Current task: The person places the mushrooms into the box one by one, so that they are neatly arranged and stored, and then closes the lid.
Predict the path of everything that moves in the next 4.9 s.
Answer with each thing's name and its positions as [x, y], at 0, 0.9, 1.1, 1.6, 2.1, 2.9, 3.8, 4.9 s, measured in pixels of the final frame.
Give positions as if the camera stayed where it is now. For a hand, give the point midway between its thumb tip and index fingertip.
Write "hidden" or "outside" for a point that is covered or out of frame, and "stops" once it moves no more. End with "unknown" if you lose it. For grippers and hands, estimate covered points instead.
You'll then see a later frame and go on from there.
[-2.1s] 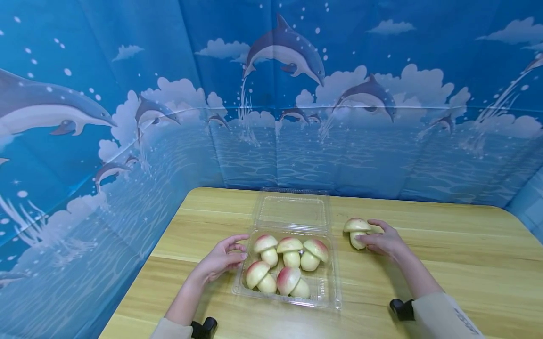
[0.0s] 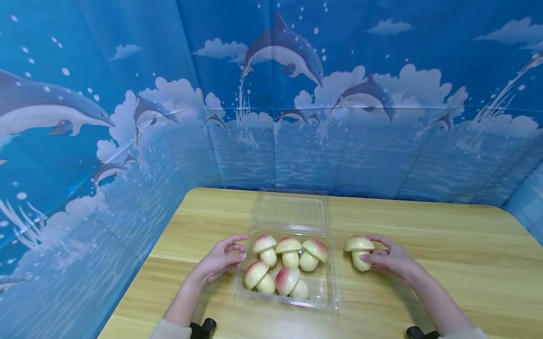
pale yellow mushroom with red-tinted cap: [360, 251] [358, 256] [353, 258] [338, 263] [328, 266] [319, 270] [317, 278] [317, 277]
right hand: [372, 245] [369, 251] [365, 253] [350, 258] [339, 261] [328, 266] [324, 274] [326, 274]

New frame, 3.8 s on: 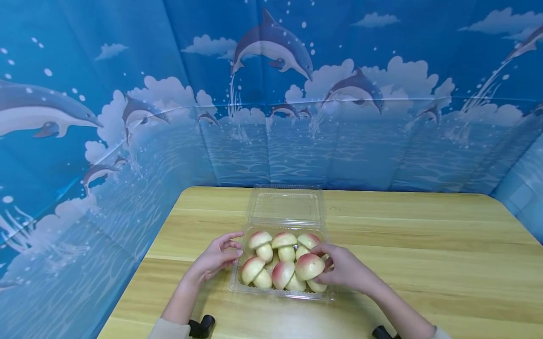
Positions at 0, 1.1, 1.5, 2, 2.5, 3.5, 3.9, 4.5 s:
right hand: [319, 267] [321, 266] [325, 261] [337, 241] [340, 230] [335, 220] stops

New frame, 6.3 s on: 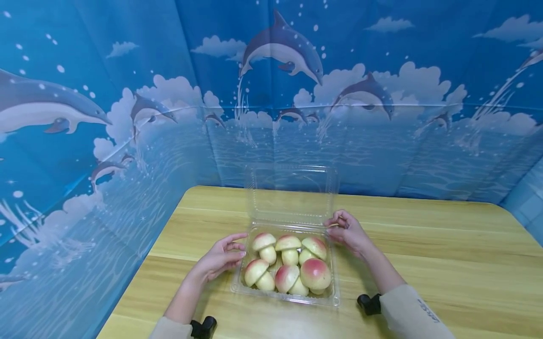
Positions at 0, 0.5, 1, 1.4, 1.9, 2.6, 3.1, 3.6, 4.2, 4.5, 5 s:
clear plastic hinged box lid: [291, 192] [290, 201] [289, 224] [286, 238] [286, 242] [288, 253] [287, 258] stops
left hand: [254, 244] [255, 244] [253, 238] [243, 229] [252, 238] [250, 241] [247, 255] [247, 269] [248, 276] [248, 278] [247, 283]
right hand: [339, 227] [339, 230] [340, 232] [343, 236] [342, 235] [343, 233] [348, 246] [348, 265] [346, 277] stops

